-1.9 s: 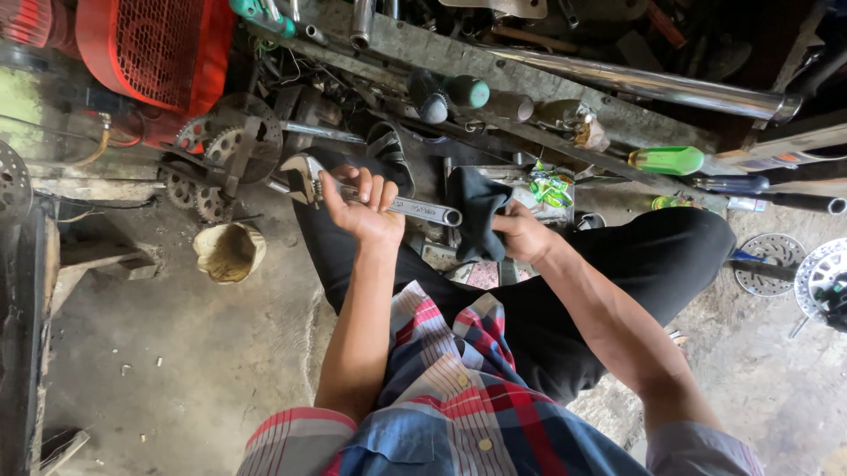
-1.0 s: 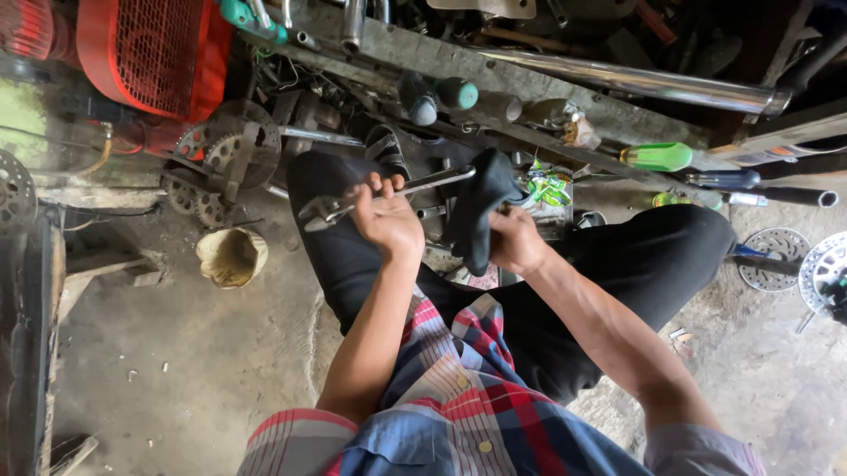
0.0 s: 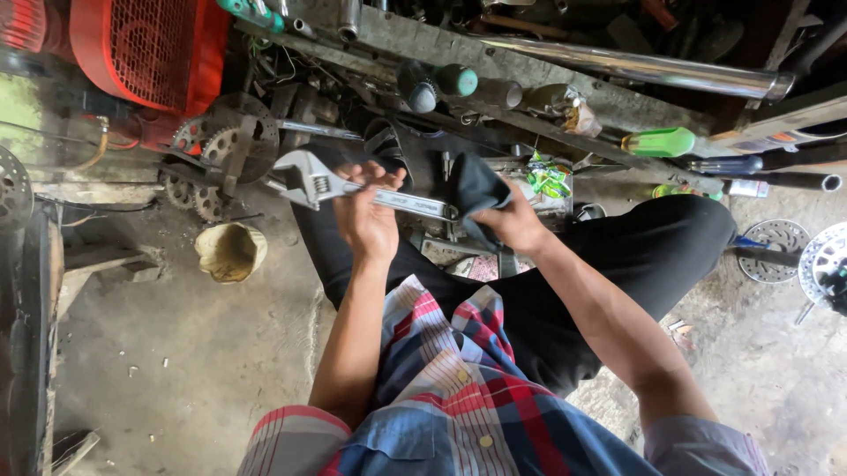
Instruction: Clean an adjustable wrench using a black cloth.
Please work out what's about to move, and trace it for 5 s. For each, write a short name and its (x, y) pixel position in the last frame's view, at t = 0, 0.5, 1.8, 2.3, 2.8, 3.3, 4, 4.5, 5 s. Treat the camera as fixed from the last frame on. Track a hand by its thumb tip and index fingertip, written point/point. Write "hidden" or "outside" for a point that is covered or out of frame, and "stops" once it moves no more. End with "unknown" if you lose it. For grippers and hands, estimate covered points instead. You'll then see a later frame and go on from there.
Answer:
silver adjustable wrench: (365, 193) (387, 198) (462, 183) (464, 207) (458, 226) (442, 214) (415, 210) (403, 223) (403, 228)
black cloth: (478, 193) (465, 219) (485, 214) (482, 207) (486, 225) (466, 216) (456, 152) (449, 179) (442, 182)
left hand: (372, 188)/(358, 170) (364, 179)/(388, 171) (435, 244)/(430, 233) (451, 260)/(461, 275) (434, 260)/(448, 274) (433, 246)/(435, 267) (416, 241)/(409, 251) (395, 248)/(388, 261) (384, 258)/(390, 287)
right hand: (472, 216)/(470, 193) (464, 236)/(456, 211) (482, 225)/(486, 226) (472, 216)/(473, 205) (470, 213)/(461, 205) (472, 237)/(471, 221) (445, 152)/(440, 166) (452, 147)/(447, 176) (430, 203)/(424, 181)

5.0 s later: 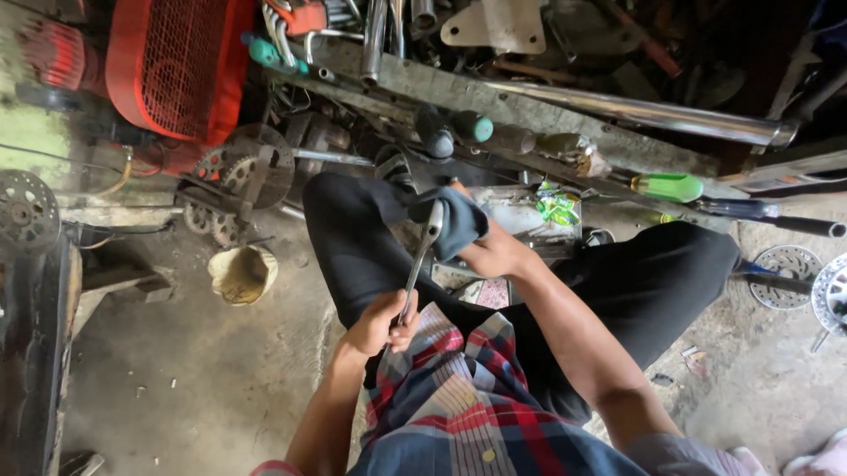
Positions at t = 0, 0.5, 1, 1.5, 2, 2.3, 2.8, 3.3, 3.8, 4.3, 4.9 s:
silver adjustable wrench: (417, 262) (408, 262) (443, 263) (424, 265) (426, 261) (428, 259) (425, 240) (421, 246) (417, 249) (424, 250) (426, 250)
black cloth: (455, 221) (465, 201) (458, 203) (470, 218) (444, 232) (451, 234) (457, 221) (456, 216) (462, 223) (469, 228) (463, 235)
left hand: (398, 292)/(403, 320) (393, 288)/(402, 318) (424, 290)/(422, 318) (410, 277)/(428, 303) (412, 269)/(443, 297) (410, 266)/(438, 298) (416, 262)/(435, 287) stops
right hand: (444, 241)/(438, 219) (465, 205)/(462, 202) (463, 204)/(462, 222) (486, 191)/(466, 200) (432, 245)/(433, 235) (447, 233)/(441, 236) (453, 220)/(448, 226) (453, 222)/(455, 221) (471, 204)/(461, 209) (461, 225)/(458, 220) (467, 212)/(458, 216)

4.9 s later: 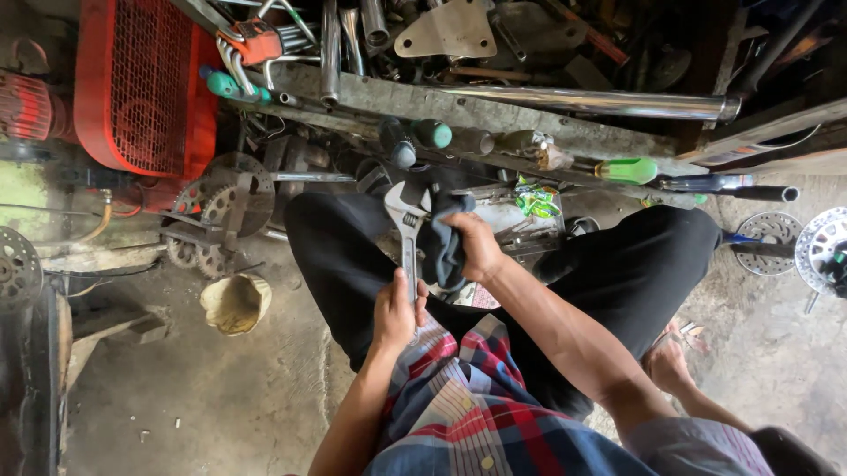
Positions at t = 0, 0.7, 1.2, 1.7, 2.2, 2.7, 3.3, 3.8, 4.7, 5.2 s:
silver adjustable wrench: (409, 257) (427, 272) (423, 268) (424, 270) (425, 279) (419, 279) (419, 278) (419, 280) (410, 271) (410, 259)
black cloth: (443, 238) (456, 218) (458, 209) (452, 205) (458, 212) (458, 218) (453, 236) (455, 239) (480, 211) (464, 206)
left hand: (398, 272)/(424, 295) (410, 277)/(429, 311) (409, 279)/(430, 310) (417, 282)/(431, 307) (406, 288)/(421, 328) (400, 291)/(412, 329) (401, 286)/(409, 326) (401, 290)/(411, 327) (391, 284)/(416, 311) (401, 281)/(408, 292)
right hand: (444, 216)/(437, 221) (462, 214)/(450, 218) (456, 211)/(455, 203) (447, 208)/(453, 223) (459, 203)/(454, 211) (460, 236)/(456, 220) (456, 233)/(443, 220) (465, 237)/(452, 235) (500, 195)/(471, 191) (473, 205)/(462, 199)

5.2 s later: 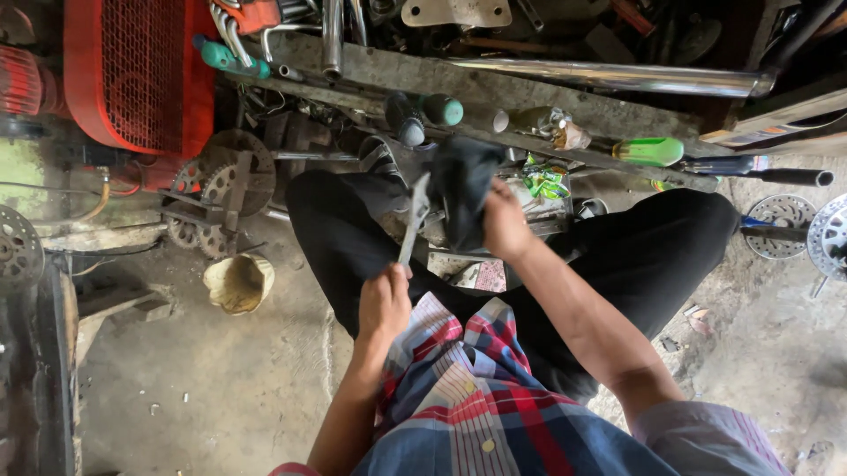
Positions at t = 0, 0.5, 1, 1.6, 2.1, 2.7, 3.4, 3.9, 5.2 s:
silver adjustable wrench: (409, 243) (415, 242) (415, 249) (409, 245) (421, 240) (427, 239) (419, 246) (421, 248) (430, 240)
black cloth: (464, 188) (452, 193) (459, 195) (446, 192) (446, 200) (445, 221) (450, 197) (458, 205) (450, 207)
left hand: (399, 266)/(408, 277) (412, 262)/(409, 271) (421, 268)/(408, 276) (419, 262)/(409, 274) (430, 260)/(424, 273) (420, 252)/(429, 264) (416, 267)/(409, 277) (414, 266)/(411, 282) (432, 261)/(445, 269)
right hand: (475, 187)/(463, 180) (453, 198)/(447, 192) (462, 189)/(453, 184) (448, 207)/(443, 204) (444, 209)/(442, 217) (442, 211)/(430, 214) (454, 181)/(453, 194) (464, 172)/(445, 181) (451, 184)/(445, 199)

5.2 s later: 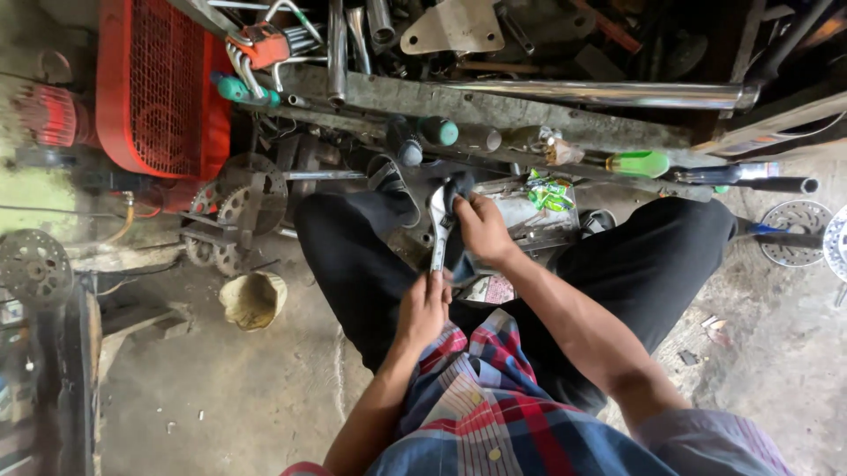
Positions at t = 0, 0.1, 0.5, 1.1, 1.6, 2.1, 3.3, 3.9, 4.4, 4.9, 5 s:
silver adjustable wrench: (438, 254) (441, 254) (424, 244) (426, 245) (442, 244) (446, 246) (455, 249) (456, 250) (422, 239) stops
black cloth: (458, 222) (458, 209) (448, 230) (453, 208) (455, 225) (453, 215) (446, 226) (449, 241) (430, 247) (430, 244) (434, 250)
left hand: (440, 274)/(453, 282) (441, 275)/(452, 283) (422, 263)/(442, 277) (423, 261)/(441, 275) (431, 260)/(451, 281) (432, 258)/(441, 286) (431, 229)/(427, 234) (411, 227)/(411, 241) (378, 218)/(380, 232) (387, 221)/(389, 239) (377, 218)/(380, 237)
right hand: (458, 200)/(453, 214) (463, 198)/(455, 213) (449, 214)/(440, 228) (452, 218)/(450, 219) (450, 224)/(447, 231) (455, 211)/(450, 218) (443, 228)/(436, 230) (445, 232)/(439, 248) (433, 250)/(439, 250) (432, 246)/(440, 257) (433, 248)/(439, 259)

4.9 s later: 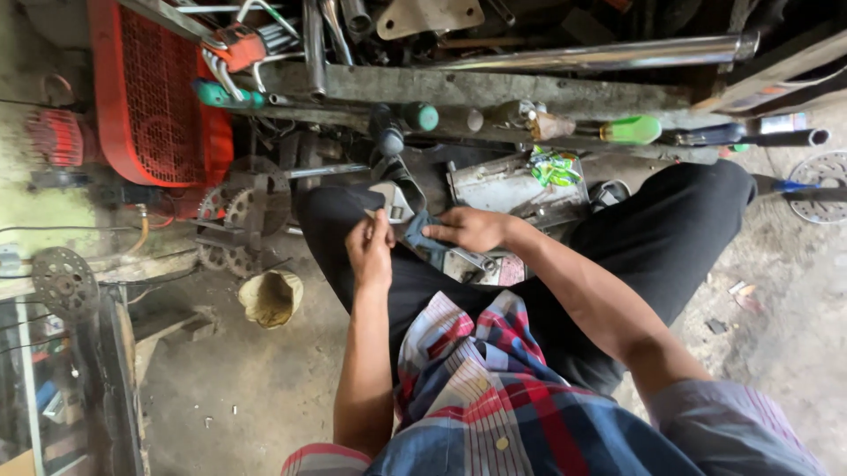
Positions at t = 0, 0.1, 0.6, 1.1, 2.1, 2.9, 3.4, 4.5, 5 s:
silver adjustable wrench: (426, 234) (421, 234) (371, 220) (339, 226) (359, 228) (366, 236) (388, 268) (379, 240) (369, 262)
black cloth: (425, 234) (429, 239) (430, 246) (442, 235) (464, 207) (461, 202) (463, 232) (444, 255) (469, 215)
left hand: (381, 215)/(385, 233) (371, 213)/(376, 232) (345, 223)/(366, 205) (321, 222)/(337, 209) (337, 220)/(349, 207) (384, 237)/(359, 221) (419, 254)/(397, 252) (397, 241)/(379, 241) (387, 264)/(379, 248)
right hand: (425, 236)/(437, 246) (427, 237)/(436, 248) (430, 252)/(434, 256) (442, 235)/(447, 242) (484, 197)/(462, 194) (449, 197)/(454, 187) (454, 216)/(456, 210) (456, 257)/(450, 249) (478, 224)/(463, 210)

